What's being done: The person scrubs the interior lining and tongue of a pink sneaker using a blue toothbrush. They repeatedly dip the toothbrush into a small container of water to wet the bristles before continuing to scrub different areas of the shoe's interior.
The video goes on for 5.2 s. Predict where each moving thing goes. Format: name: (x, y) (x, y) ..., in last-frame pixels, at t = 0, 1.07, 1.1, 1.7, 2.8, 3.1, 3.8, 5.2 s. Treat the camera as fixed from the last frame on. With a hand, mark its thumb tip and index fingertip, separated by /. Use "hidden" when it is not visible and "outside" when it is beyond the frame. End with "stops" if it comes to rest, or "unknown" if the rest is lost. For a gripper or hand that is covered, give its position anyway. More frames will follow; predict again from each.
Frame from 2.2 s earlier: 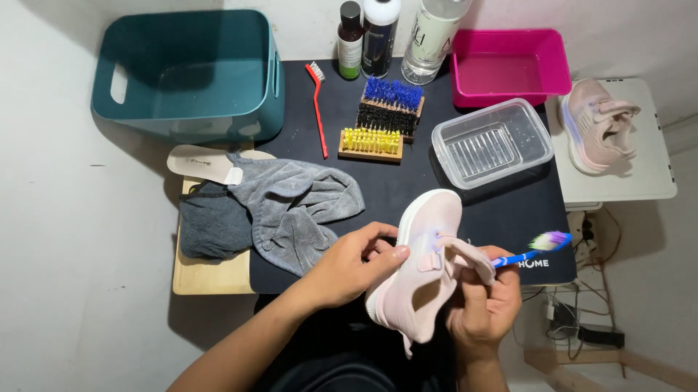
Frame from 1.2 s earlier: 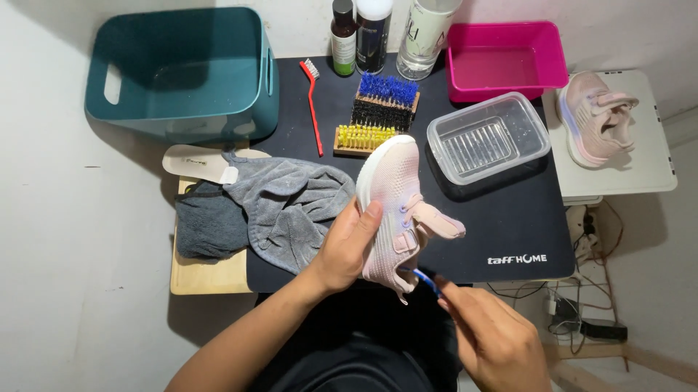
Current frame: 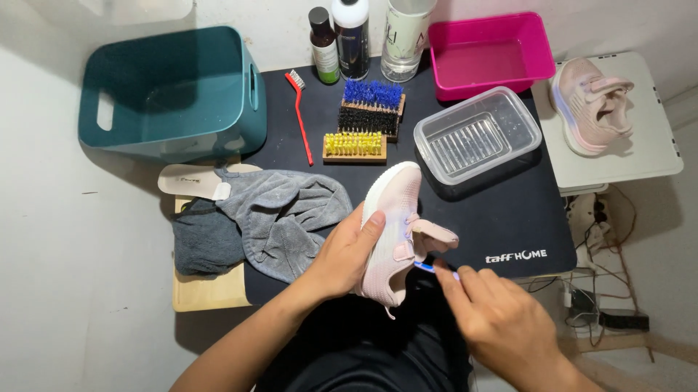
pink sneaker: (395, 234) (389, 226) (389, 225) (395, 223) (395, 216) (393, 219) (387, 213) (366, 203)
blue toothbrush: (436, 270) (438, 300) (440, 299) (433, 295) (428, 291) (445, 269) (429, 294) (440, 279)
left hand: (379, 213)/(393, 204) (369, 217)/(386, 199) (370, 218)/(385, 198) (377, 227)/(387, 200) (372, 216)/(390, 194) (373, 217)/(389, 200) (361, 208)/(386, 200) (331, 196)/(377, 211)
right hand: (456, 289)/(440, 267) (454, 311)/(441, 303) (456, 311)/(443, 303) (469, 317)/(467, 324) (452, 306)/(436, 290) (469, 283)/(464, 284) (441, 309)/(442, 308) (462, 286)/(456, 268)

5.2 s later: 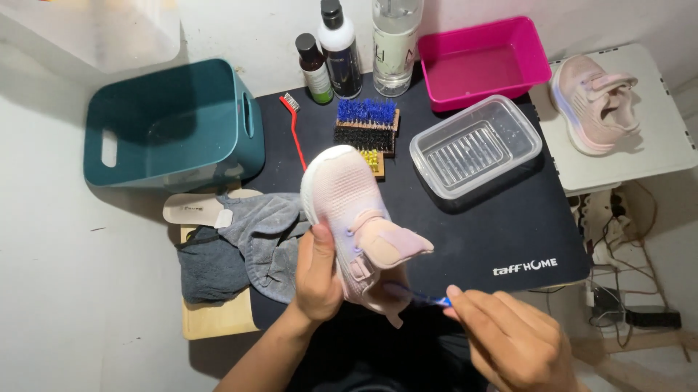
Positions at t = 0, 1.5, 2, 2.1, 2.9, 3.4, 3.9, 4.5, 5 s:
pink sneaker: (358, 229) (388, 239) (395, 248) (395, 248) (393, 248) (391, 249) (384, 243) (382, 245) (369, 242)
blue toothbrush: (438, 302) (462, 293) (453, 294) (442, 317) (452, 302) (465, 287) (450, 298) (445, 282) (425, 307)
left hand: (321, 225)/(371, 235) (355, 215)/(396, 212) (362, 220)/(409, 213) (362, 222)/(416, 232) (359, 225)/(413, 228) (361, 222)/(395, 212) (347, 226)/(404, 223) (344, 222)/(386, 210) (329, 227)/(380, 218)
right hand: (461, 308)/(453, 290) (466, 308)/(474, 302) (459, 303)/(465, 294) (447, 326)/(449, 311) (458, 312)/(462, 301) (469, 294)/(474, 285) (454, 305)/(458, 295) (452, 288)/(455, 280) (432, 314)/(433, 303)

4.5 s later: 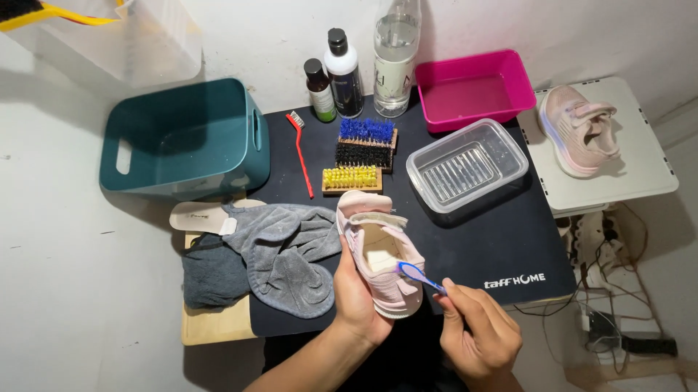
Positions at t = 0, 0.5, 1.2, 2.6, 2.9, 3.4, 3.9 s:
pink sneaker: (380, 254) (367, 250) (380, 280) (376, 259) (384, 271) (385, 266) (390, 262)
blue toothbrush: (437, 287) (418, 310) (463, 285) (471, 310) (447, 339) (447, 308) (443, 304)
left hand: (344, 231)/(384, 220) (330, 236)/(378, 228) (365, 255)/(407, 264) (388, 310)/(378, 305) (410, 335)/(390, 311) (407, 320)/(400, 305) (412, 319)/(401, 308)
right hand: (443, 293)/(446, 285) (424, 316)/(426, 307) (453, 301)/(457, 292) (457, 302)/(449, 290) (447, 339)/(464, 352) (457, 282)/(460, 313) (455, 279)/(454, 302)

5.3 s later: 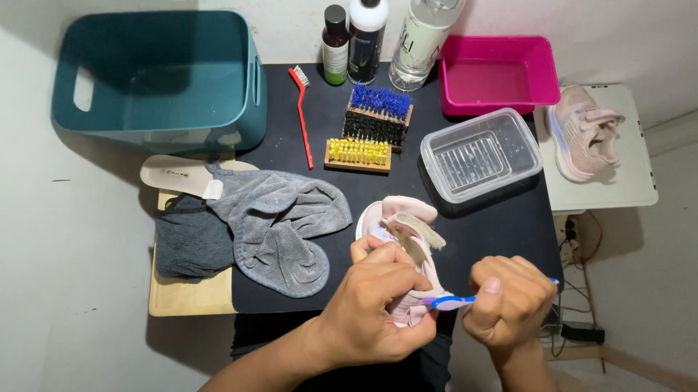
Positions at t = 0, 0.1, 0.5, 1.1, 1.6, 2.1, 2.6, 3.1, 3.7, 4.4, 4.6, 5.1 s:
pink sneaker: (406, 248) (407, 250) (408, 249) (410, 252) (389, 236) (404, 250) (404, 250) (404, 250) (404, 250) (404, 250) (404, 250) (386, 243)
blue toothbrush: (471, 299) (476, 295) (463, 303) (480, 295) (510, 260) (527, 241) (531, 225) (500, 209) (511, 207) (512, 229) (477, 250) (423, 260)
clear plastic container: (480, 156) (480, 156) (480, 156) (480, 156) (480, 156) (480, 156) (491, 165) (498, 178) (500, 178) (493, 169) stops
left hand: (427, 309)/(424, 299) (437, 310)/(426, 300) (432, 313)/(429, 295) (439, 310)/(427, 303) (430, 296)/(411, 294) (448, 187)/(428, 174) (453, 151)/(452, 134) (464, 167)/(469, 147) (463, 166)/(466, 145) (439, 154)/(424, 132) (385, 220)/(355, 233) (362, 254)/(347, 215)
right hand: (494, 277)/(486, 304) (501, 274)/(488, 301) (484, 279)/(477, 302) (505, 275)/(494, 302) (532, 242)/(502, 281) (519, 252)/(503, 252) (534, 246)/(531, 233) (520, 235)/(505, 208) (521, 219)/(516, 216) (511, 243)/(505, 235) (455, 261)/(452, 250) (426, 262)/(412, 247)

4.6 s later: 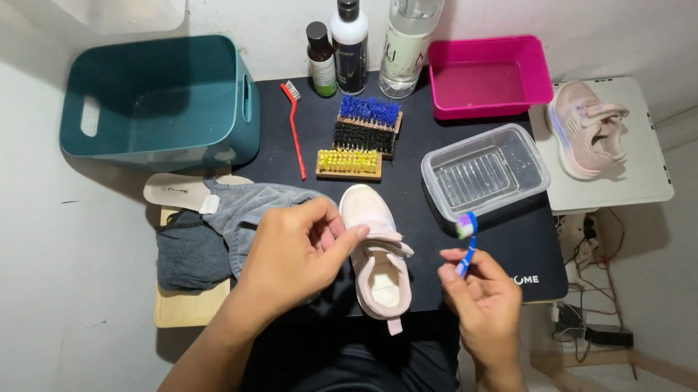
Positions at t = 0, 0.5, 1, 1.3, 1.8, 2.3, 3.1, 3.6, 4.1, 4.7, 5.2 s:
pink sneaker: (376, 253) (361, 256) (354, 255) (382, 244) (389, 243) (386, 259) (379, 268) (375, 262) (370, 263) (365, 259) (369, 254)
blue toothbrush: (467, 257) (408, 269) (405, 274) (441, 317) (416, 300) (436, 302) (436, 300) (431, 303) (420, 315) (420, 304) (408, 297)
left hand: (365, 232)/(336, 245) (348, 265)/(335, 226) (381, 261)/(389, 261) (383, 256)/(400, 238) (391, 258)/(401, 240) (381, 271)/(399, 260) (380, 276)/(399, 272) (377, 279)/(383, 267) (375, 284)/(378, 263) (366, 276)/(371, 257) (371, 278)/(368, 254)
right hand: (444, 269)/(441, 258) (411, 272)/(396, 257) (401, 262)/(387, 257) (462, 338)/(436, 292) (420, 322)/(420, 306) (442, 317)/(444, 312) (440, 313)/(443, 312) (434, 318)/(439, 315) (426, 329)/(432, 339) (424, 317)/(427, 311) (411, 308)/(419, 308)

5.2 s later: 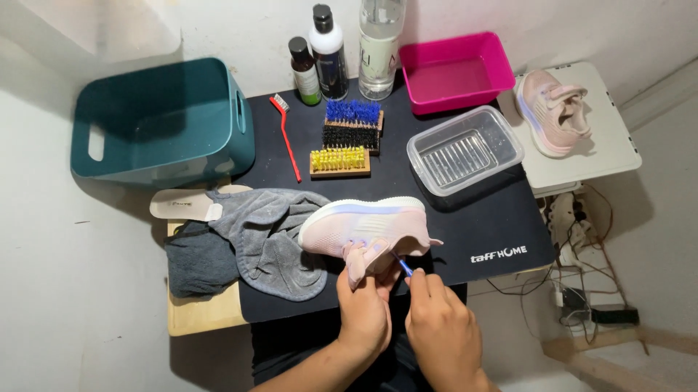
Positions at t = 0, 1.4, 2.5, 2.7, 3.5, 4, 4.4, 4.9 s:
pink sneaker: (366, 231) (371, 236) (375, 236) (377, 237) (379, 242) (380, 242) (382, 242) (371, 236)
blue toothbrush: (408, 271) (408, 297) (415, 278) (417, 274) (402, 282) (429, 276) (418, 295) (416, 294)
left hand: (372, 260)/(367, 239) (377, 261)/(381, 245) (382, 268)/(388, 266) (381, 264)/(380, 242) (381, 272)/(377, 247) (394, 282)/(391, 252) (369, 263)/(380, 247) (371, 263)/(366, 241)
right hand: (412, 280)/(419, 280) (414, 306)/(425, 320) (435, 290)/(426, 297) (435, 298)/(428, 298) (419, 307)/(414, 309) (451, 298)/(442, 308) (427, 306)/(434, 302) (421, 301)/(427, 299)

